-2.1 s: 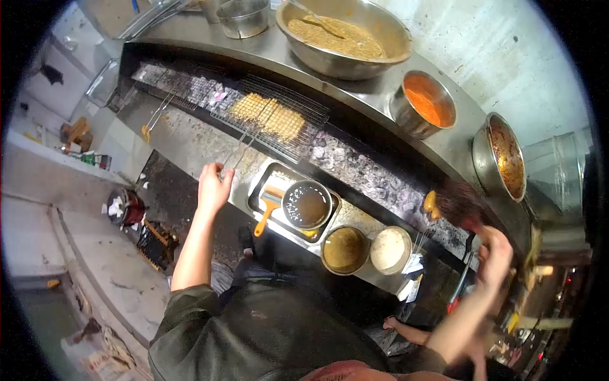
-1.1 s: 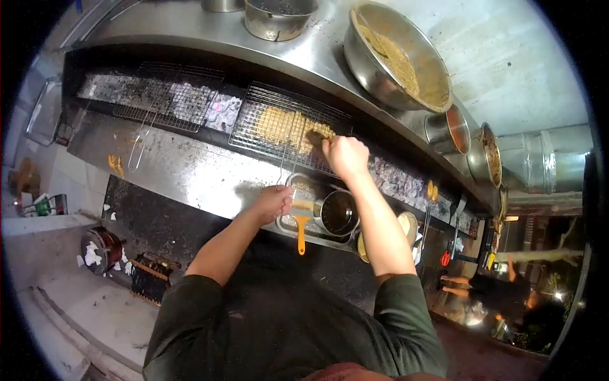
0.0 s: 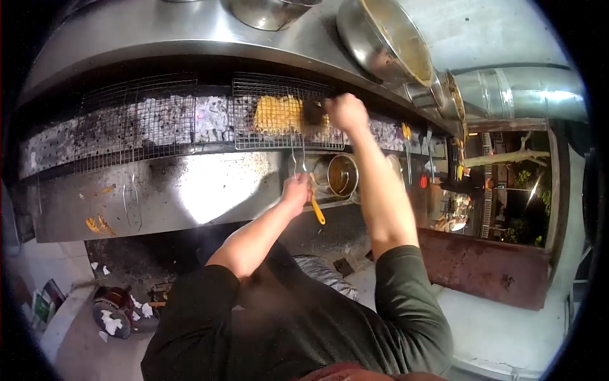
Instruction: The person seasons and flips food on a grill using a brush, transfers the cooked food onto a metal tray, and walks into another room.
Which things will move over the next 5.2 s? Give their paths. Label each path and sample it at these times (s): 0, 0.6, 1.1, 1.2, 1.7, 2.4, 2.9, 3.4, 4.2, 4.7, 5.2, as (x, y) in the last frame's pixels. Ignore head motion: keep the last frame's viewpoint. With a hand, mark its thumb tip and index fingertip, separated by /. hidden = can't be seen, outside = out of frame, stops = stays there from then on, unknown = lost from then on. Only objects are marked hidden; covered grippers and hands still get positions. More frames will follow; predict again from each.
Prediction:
wire grill basket with food: (288, 114) (286, 112) (286, 114) (286, 114) (282, 113) (283, 114) (283, 113) (283, 114) (292, 117) (305, 118) (304, 118)
wide dark sauce brush: (319, 110) (339, 110) (341, 112) (351, 115) (335, 111) (354, 117) (292, 117) (267, 105) (319, 124) (270, 116) (374, 133)
right hand: (326, 102)/(335, 110) (351, 103)/(360, 109) (353, 105)/(361, 114) (357, 108)/(368, 114) (346, 106)/(357, 116) (363, 113)/(372, 120) (307, 107)/(318, 116) (279, 88)/(291, 95) (336, 116)/(337, 115) (289, 100)/(284, 98) (386, 127)/(381, 124)

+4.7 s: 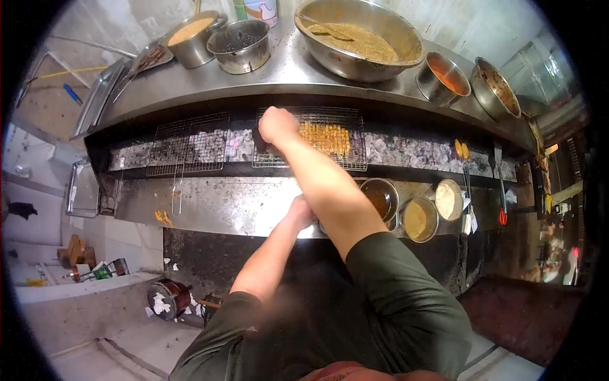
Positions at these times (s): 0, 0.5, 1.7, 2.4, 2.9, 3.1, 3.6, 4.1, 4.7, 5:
wire grill basket with food: (310, 138) (312, 139) (316, 157) (302, 141) (330, 137) stops
wide dark sauce brush: (261, 136) (376, 141) (451, 186) (461, 203) (535, 122) (529, 104) (511, 98) (503, 88) (519, 98) (505, 98)
left hand: (319, 191)/(318, 199) (318, 191)/(316, 199) (302, 224)/(291, 212) (303, 195)/(312, 192) (319, 184)/(321, 185) (365, 176)/(361, 178) (493, 87)/(488, 96) (494, 92)/(491, 95) stops
right hand: (273, 121)/(275, 121) (386, 131)/(386, 131) (469, 203)/(461, 204) (482, 222)/(471, 224) (549, 137)/(547, 141) (538, 104)/(539, 108) (513, 92)/(512, 90) (504, 85)/(505, 86) (522, 92)/(520, 89) (510, 94)/(508, 93)

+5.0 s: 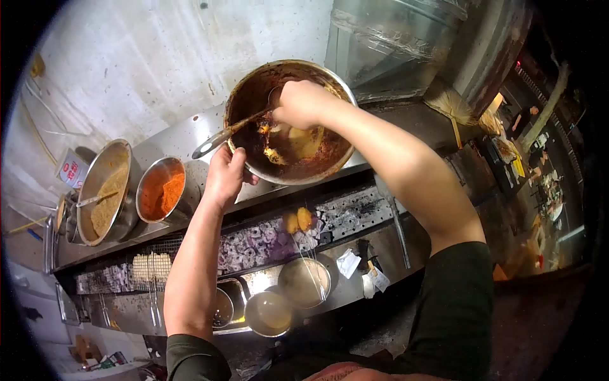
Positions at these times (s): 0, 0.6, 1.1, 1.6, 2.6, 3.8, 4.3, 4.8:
wide dark sauce brush: (282, 130) (270, 127) (282, 116) (345, 134) (142, 276) (145, 265) (129, 271) (134, 267)
left hand: (242, 148)/(250, 149) (241, 143)/(249, 150) (236, 145)/(243, 149) (236, 286)/(236, 275) (164, 307)/(165, 310) stops
right hand: (287, 116)/(292, 114) (280, 103)/(297, 116) (304, 85)/(306, 97) (383, 113)/(378, 126) (139, 274)/(146, 272) (138, 257)/(147, 257) (129, 274)/(132, 267) (136, 271)/(139, 264)

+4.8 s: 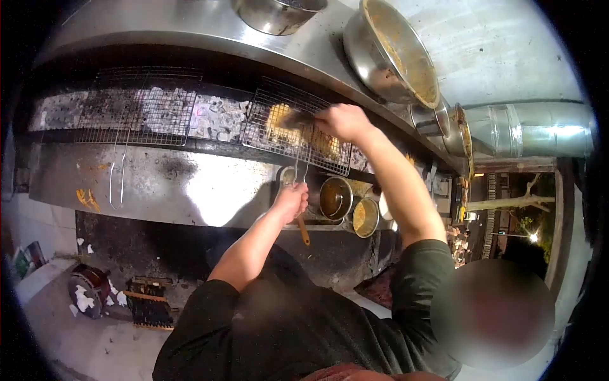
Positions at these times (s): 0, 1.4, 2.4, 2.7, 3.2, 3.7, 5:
wide dark sauce brush: (303, 118) (285, 130) (481, 159) (475, 152) (465, 137) stops
left hand: (305, 184)/(305, 191) (308, 184)/(309, 191) (347, 196)/(341, 189) (467, 156)/(456, 157) (461, 133)/(457, 138) (464, 118)/(455, 122) (464, 125)/(458, 121)
right hand: (322, 127)/(326, 122) (300, 121)/(311, 131) (490, 173)/(486, 169) (480, 153)/(481, 151) (470, 136)/(470, 136) (468, 135)/(468, 134) (473, 133)/(472, 134)

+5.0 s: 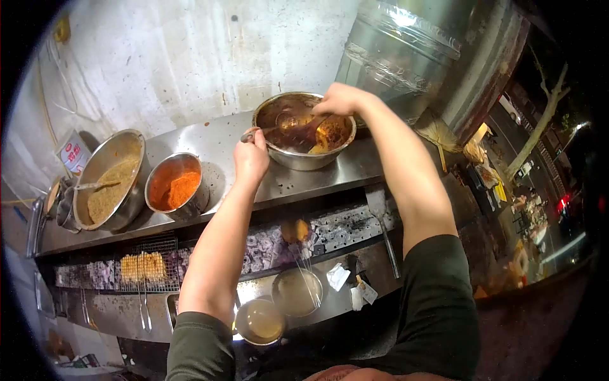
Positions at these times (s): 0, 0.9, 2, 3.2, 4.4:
wide dark sauce brush: (309, 126) (326, 107) (113, 276) (128, 260) (158, 269)
left hand: (259, 131)/(259, 133) (263, 144)/(244, 140) (151, 307)/(153, 312) (155, 307)/(156, 314) (146, 308)/(148, 306)
right hand: (316, 114)/(329, 113) (354, 96)/(361, 107) (115, 281)/(122, 281) (123, 252)/(129, 248) (155, 267)/(170, 270)

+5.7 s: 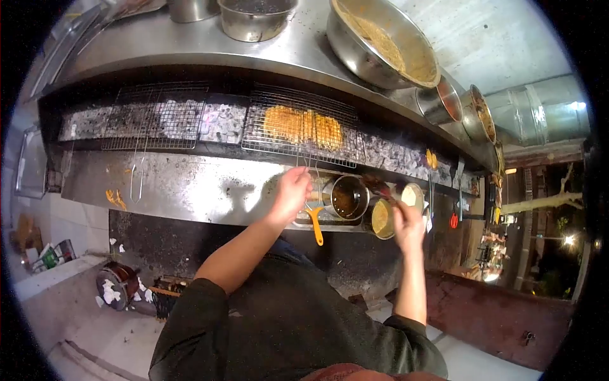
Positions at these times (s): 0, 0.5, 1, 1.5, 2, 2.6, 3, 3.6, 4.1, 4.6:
wire grill basket with food: (303, 127) (307, 128) (307, 126) (307, 125) (303, 126) (299, 125) (296, 125) (316, 123) (328, 130) (327, 129)
wide dark sauce brush: (382, 190) (352, 150) (349, 145) (332, 146) (305, 132) (283, 145) (302, 128) (329, 146) (347, 133) (361, 138)
left hand: (308, 174)/(309, 171) (313, 175)/(309, 163) (310, 176)/(312, 164) (311, 173)/(314, 163) (316, 161)/(319, 158) (323, 150)/(326, 149) (331, 139)/(334, 142) (336, 124)/(339, 132) (342, 108)/(342, 119) (343, 98)/(342, 112)
right hand: (396, 209)/(400, 201) (355, 172)/(363, 166) (351, 161)/(358, 157) (342, 171)/(350, 164) (307, 153)/(312, 142) (295, 180)/(305, 170) (301, 158)/(309, 149) (326, 165)/(332, 157) (348, 147)/(355, 141) (361, 146)/(366, 140)

